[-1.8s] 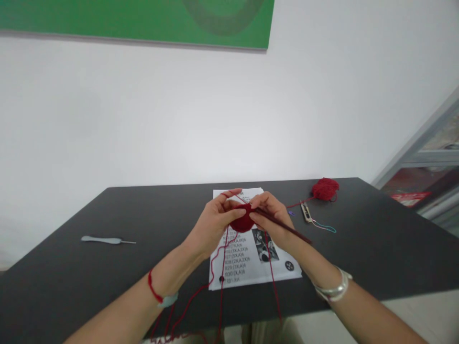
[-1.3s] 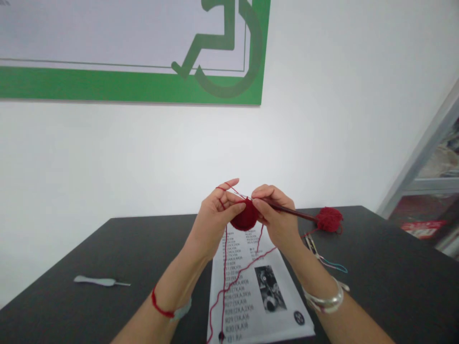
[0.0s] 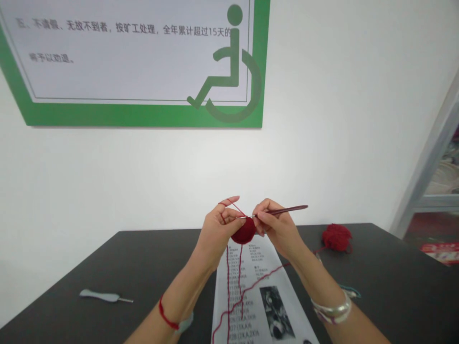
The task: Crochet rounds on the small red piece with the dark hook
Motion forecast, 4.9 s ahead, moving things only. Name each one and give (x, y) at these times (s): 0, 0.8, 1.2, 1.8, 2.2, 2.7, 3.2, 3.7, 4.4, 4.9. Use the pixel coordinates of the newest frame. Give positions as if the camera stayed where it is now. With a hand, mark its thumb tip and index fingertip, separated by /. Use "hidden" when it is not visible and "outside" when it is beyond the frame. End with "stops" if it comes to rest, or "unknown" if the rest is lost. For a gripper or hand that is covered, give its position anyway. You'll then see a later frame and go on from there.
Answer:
dark-handled crochet hook: (277, 211) (282, 218) (276, 216) (276, 218) (273, 223) (275, 223) (280, 222) stops
left hand: (250, 218)/(239, 198) (245, 217)/(237, 196) (244, 215)/(238, 196) (243, 213)/(236, 196) (244, 214)/(235, 195) (246, 215)/(242, 200) (251, 225)/(242, 197) (248, 227)/(243, 201) (246, 227)/(245, 202) (245, 222)/(245, 206)
right hand: (256, 214)/(259, 217) (256, 218)/(260, 217) (258, 216)/(258, 215) (253, 215)/(257, 214) (249, 217)/(248, 213) (249, 222)/(253, 215) (252, 219)/(258, 216) (255, 217)/(262, 214) (256, 222)/(264, 217) (255, 224)/(262, 220)

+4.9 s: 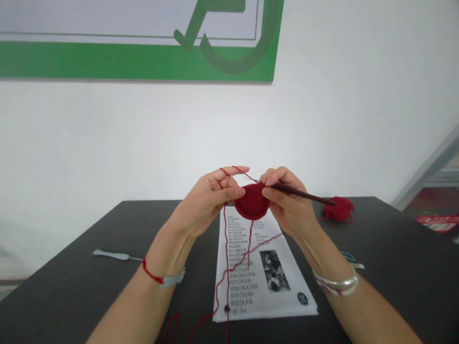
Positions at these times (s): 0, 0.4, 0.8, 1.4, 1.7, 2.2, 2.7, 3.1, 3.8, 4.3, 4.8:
small round red crochet piece: (252, 202) (253, 203) (249, 204) (248, 204) (247, 205) (247, 207) (246, 206) (245, 205) (243, 201) stops
dark-handled crochet hook: (293, 191) (292, 191) (291, 193) (289, 193) (288, 194) (286, 193) (287, 194) (289, 195) (289, 188) (286, 183) (288, 183)
left hand: (250, 189)/(250, 172) (250, 190)/(250, 165) (250, 190)/(249, 169) (253, 190)/(250, 167) (252, 188)/(250, 169) (251, 188)/(251, 167) (252, 188)/(250, 169) (251, 190)/(249, 168) (252, 188)/(243, 165) (249, 186)/(239, 163) (250, 188)/(239, 164)
right hand: (262, 192)/(270, 188) (260, 193)/(270, 188) (257, 196)/(267, 190) (256, 196)/(266, 191) (254, 196)/(265, 192) (255, 198)/(265, 191) (254, 198)/(263, 192) (253, 199)/(262, 191) (260, 186)/(265, 179) (262, 180)/(268, 184) (263, 181)/(272, 185)

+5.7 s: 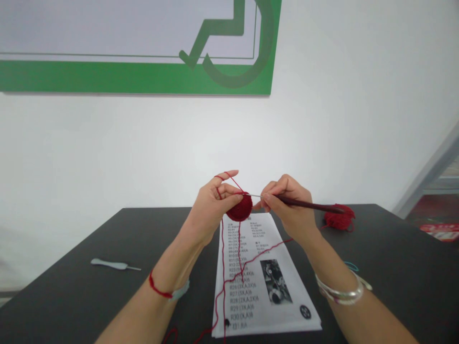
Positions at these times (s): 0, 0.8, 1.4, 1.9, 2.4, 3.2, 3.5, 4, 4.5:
dark-handled crochet hook: (294, 203) (274, 230) (272, 226) (286, 208) (290, 191) (271, 228) (273, 227) (270, 231) (268, 228)
left hand: (247, 196)/(237, 173) (242, 191)/(234, 171) (245, 190)/(234, 170) (236, 191)/(238, 183) (244, 194)/(241, 175) (253, 195)/(245, 185) (251, 194)/(229, 161) (247, 203)/(247, 176) (244, 205)/(244, 170)
right hand: (263, 198)/(273, 200) (250, 206)/(251, 219) (249, 203)/(247, 213) (255, 197)/(259, 203) (264, 191)/(276, 196) (252, 204)/(250, 212) (253, 202)/(253, 208) (248, 203)/(235, 192) (247, 204)/(234, 191)

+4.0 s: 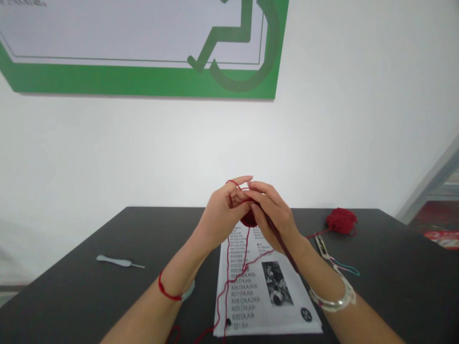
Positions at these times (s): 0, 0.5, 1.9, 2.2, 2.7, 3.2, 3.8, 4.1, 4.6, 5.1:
small round red crochet piece: (250, 215) (250, 216) (249, 210) (247, 210) (244, 209) (237, 211) (234, 217) (232, 222) (229, 226) (245, 211)
dark-handled crochet hook: (275, 232) (274, 229) (273, 225) (271, 227) (287, 212) (293, 210) (296, 213) (296, 212) (292, 213) (287, 200)
left hand: (253, 205)/(253, 179) (250, 207)/(250, 174) (255, 198)/(227, 159) (252, 198)/(231, 169) (252, 198)/(226, 167) (246, 199)/(231, 168) (245, 208)/(236, 171) (242, 214)/(242, 177) (241, 221)/(248, 184) (254, 202)/(237, 168)
right hand: (254, 205)/(242, 195) (253, 206)/(241, 194) (259, 206)/(256, 208) (258, 208)/(254, 210) (262, 205)/(267, 204) (267, 206)/(276, 207) (266, 211)/(276, 211) (268, 215)/(277, 213) (270, 220)/(280, 217) (267, 196)/(273, 202)

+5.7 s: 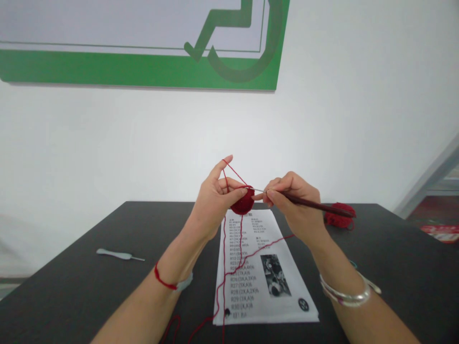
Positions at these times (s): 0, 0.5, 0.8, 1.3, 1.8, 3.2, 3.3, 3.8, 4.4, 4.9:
small round red crochet piece: (242, 201) (242, 197) (243, 199) (243, 200) (236, 192) (243, 199) (237, 199) (229, 207) (226, 211) (232, 208)
dark-handled crochet hook: (301, 202) (290, 218) (277, 217) (264, 218) (274, 216) (293, 194) (292, 192) (295, 195) (295, 198) (296, 194)
left hand: (251, 190)/(232, 158) (247, 186)/(228, 153) (251, 188)/(231, 155) (253, 188)/(234, 161) (237, 183)/(224, 149) (250, 188)/(244, 165) (245, 188)/(240, 164) (242, 199)/(246, 176) (239, 204)/(248, 185) (243, 199)/(247, 179)
right hand: (265, 193)/(273, 197) (258, 196)/(262, 203) (253, 197)/(252, 203) (251, 200)/(249, 211) (254, 197)/(255, 206) (263, 190)/(271, 192) (265, 190)/(274, 191) (268, 198)/(278, 199) (268, 204)/(279, 203) (270, 198)/(281, 199)

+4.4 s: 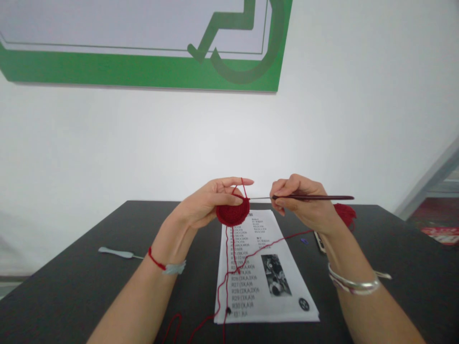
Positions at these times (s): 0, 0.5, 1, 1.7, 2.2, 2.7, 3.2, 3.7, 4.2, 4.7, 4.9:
small round red crochet piece: (232, 210) (239, 207) (241, 203) (241, 198) (243, 193) (247, 194) (245, 196) (245, 196) (245, 194) (247, 198) (246, 198)
dark-handled crochet hook: (301, 198) (302, 194) (305, 196) (305, 196) (304, 214) (293, 206) (303, 194) (306, 195) (305, 194) (298, 188) (301, 186)
left hand: (246, 203)/(254, 185) (250, 198)/(253, 179) (253, 193)/(250, 170) (252, 188)/(247, 164) (250, 181)/(241, 157) (253, 181)/(243, 159) (252, 184)/(240, 154) (253, 184)/(239, 152) (254, 183)/(240, 152) (256, 187)/(244, 157) (256, 187)/(243, 157)
right hand: (274, 203)/(285, 202) (276, 198)/(287, 198) (273, 198)/(283, 197) (272, 194)/(282, 194) (270, 192)/(275, 201) (267, 190)/(275, 192) (275, 185)/(286, 189) (275, 186)/(286, 191) (273, 186)/(284, 190) (273, 183)/(285, 188) (278, 183)/(290, 188)

